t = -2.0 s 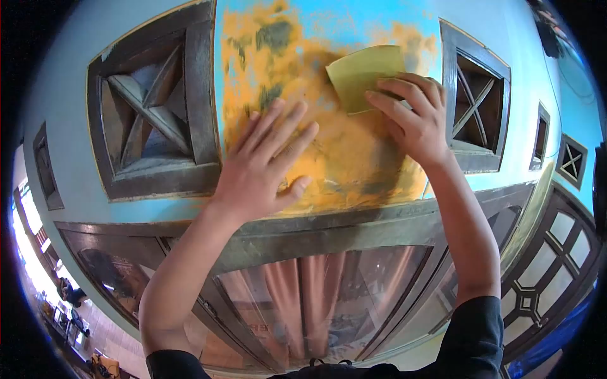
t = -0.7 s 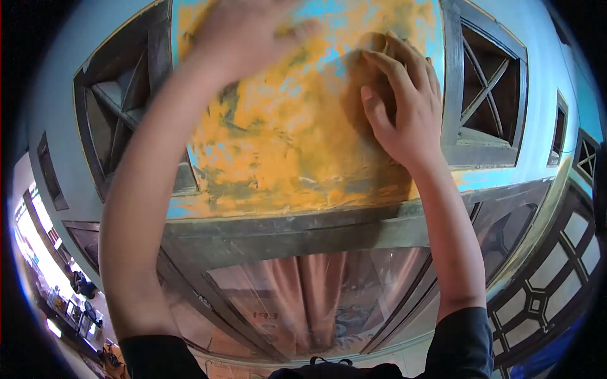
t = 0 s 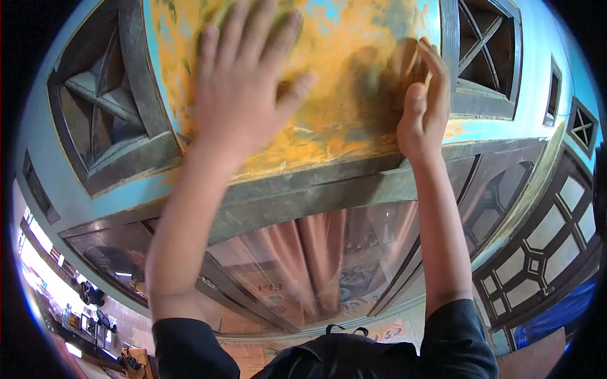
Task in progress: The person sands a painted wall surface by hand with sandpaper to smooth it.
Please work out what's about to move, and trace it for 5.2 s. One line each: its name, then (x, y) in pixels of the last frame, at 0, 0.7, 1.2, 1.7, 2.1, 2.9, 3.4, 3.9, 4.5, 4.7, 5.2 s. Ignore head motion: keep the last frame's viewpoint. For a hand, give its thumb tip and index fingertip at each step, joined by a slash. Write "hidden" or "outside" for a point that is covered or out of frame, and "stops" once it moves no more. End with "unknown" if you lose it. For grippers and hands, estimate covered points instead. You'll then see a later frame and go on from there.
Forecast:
yellow-green sandpaper sheet: (254, 28) (179, 136) (202, 190) (214, 169) (230, 163) (234, 164) (225, 145) (216, 125) (235, 175) (216, 132) (247, 147)
left hand: (307, 69)/(302, 18) (204, 158)/(200, 128) (245, 217)/(215, 180) (266, 203)/(231, 159) (287, 193)/(250, 146) (297, 182)/(247, 141) unknown
right hand: (419, 85)/(419, 45) (347, 181)/(364, 139) (342, 187)/(368, 147) (342, 190)/(365, 152) (346, 193)/(364, 158) (388, 175)/(404, 148) (389, 178)/(401, 150) (338, 174)/(338, 149) (341, 180)/(342, 157) (340, 181)/(340, 157) (336, 183)/(337, 160)

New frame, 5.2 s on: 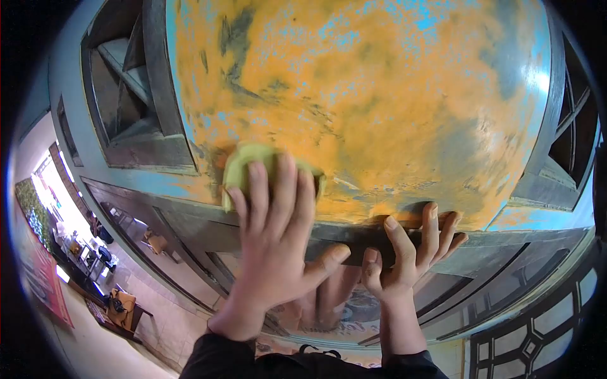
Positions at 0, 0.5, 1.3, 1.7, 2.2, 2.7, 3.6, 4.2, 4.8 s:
yellow-green sandpaper sheet: (272, 178) (276, 188) (268, 145) (323, 134) (358, 37) (388, 89) outside hidden (370, 9)
left hand: (343, 246)/(304, 174) (344, 247)/(300, 174) (351, 204)/(301, 124) (391, 207)/(361, 116) (411, 148)/(420, 54) unknown
right hand: (369, 247)/(380, 220) (367, 247)/(376, 218) (365, 256)/(378, 226) (409, 270)/(418, 244) (425, 261)/(436, 240) (410, 331)/(415, 293) (358, 105)/outside outside (317, 155)/(306, 40)

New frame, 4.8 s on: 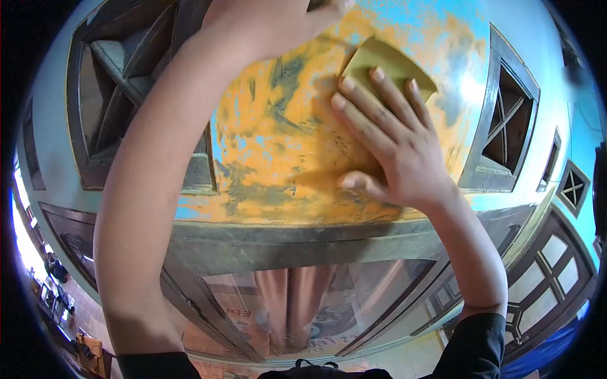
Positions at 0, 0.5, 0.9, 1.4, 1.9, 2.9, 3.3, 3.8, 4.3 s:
yellow-green sandpaper sheet: (387, 81) (370, 126) (369, 112) (390, 114) (397, 161) (379, 155) (379, 143) (375, 131) (364, 117)
left hand: outside (327, 43)/outside unknown
right hand: (341, 171)/(340, 92) (341, 200)/(341, 148) (329, 198)/(304, 133) (374, 146)/(351, 112) (391, 187)/(406, 174) (360, 190)/(355, 160) (347, 177)/(338, 137) (336, 184)/(324, 130) (324, 194)/(309, 124)

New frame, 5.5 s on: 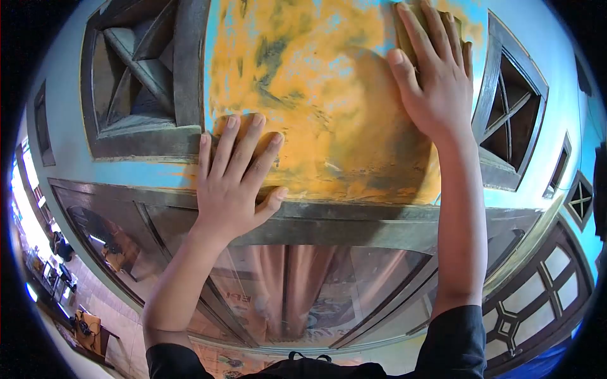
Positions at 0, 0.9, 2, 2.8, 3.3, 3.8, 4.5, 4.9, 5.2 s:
yellow-green sandpaper sheet: (429, 38) (374, 95) (363, 205) (396, 195) (360, 196) (402, 208) (407, 208) (422, 205) (409, 206)
right hand: (389, 51)/(397, 3) (312, 135)/(330, 74) (327, 222)/(348, 186) (365, 208)/(397, 176) (318, 219)/(352, 181) (377, 214)/(407, 187) (379, 220)/(402, 189) (397, 215)/(413, 187) (380, 220)/(399, 190)

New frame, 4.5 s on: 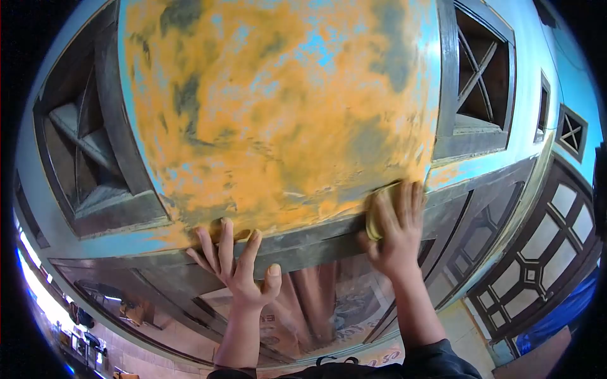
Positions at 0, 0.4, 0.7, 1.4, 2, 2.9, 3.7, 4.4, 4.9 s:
yellow-green sandpaper sheet: (391, 208) (407, 199) (393, 205) (439, 170) (432, 160) (463, 183) (459, 189) (474, 180) (401, 212)
left hand: (273, 264)/(256, 233) (274, 261)/(255, 230) (274, 261)/(252, 228) (303, 221)/(293, 163) (341, 159)/(356, 99) (383, 209)/(413, 170) (413, 218)/(441, 187) (352, 161)/(377, 109) (304, 109)/(310, 41)
right hand: (365, 227)/(380, 190) (383, 216)/(392, 183) (365, 227)/(377, 190) (405, 188)/(423, 150) (392, 189)/(409, 141) (434, 197)/(456, 166) (440, 208)/(457, 175) (451, 194)/(470, 165) (376, 254)/(379, 209)

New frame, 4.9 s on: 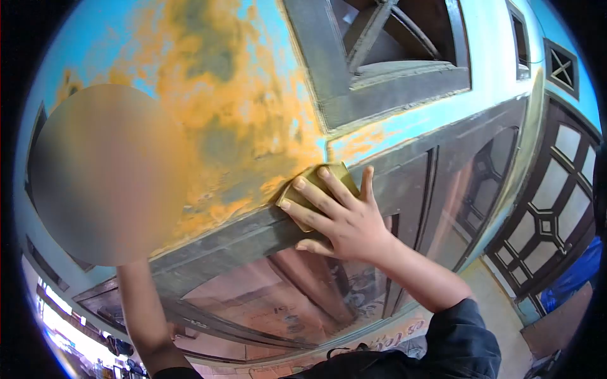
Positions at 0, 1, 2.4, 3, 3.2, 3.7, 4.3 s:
yellow-green sandpaper sheet: (318, 196) (232, 18) (300, 36) (292, 29) (289, 27) outside outside
left hand: (156, 139)/(133, 89) (127, 117)/(114, 70) (196, 57)/(193, 4) (194, 63)/(190, 8) (198, 66)/(191, 11) (193, 55)/(187, 0) unknown
right hand: (297, 246)/(284, 200) (201, 78)/(198, 15) (268, 134)/(259, 45) outside (260, 115)/(251, 35) outside (233, 3)/outside

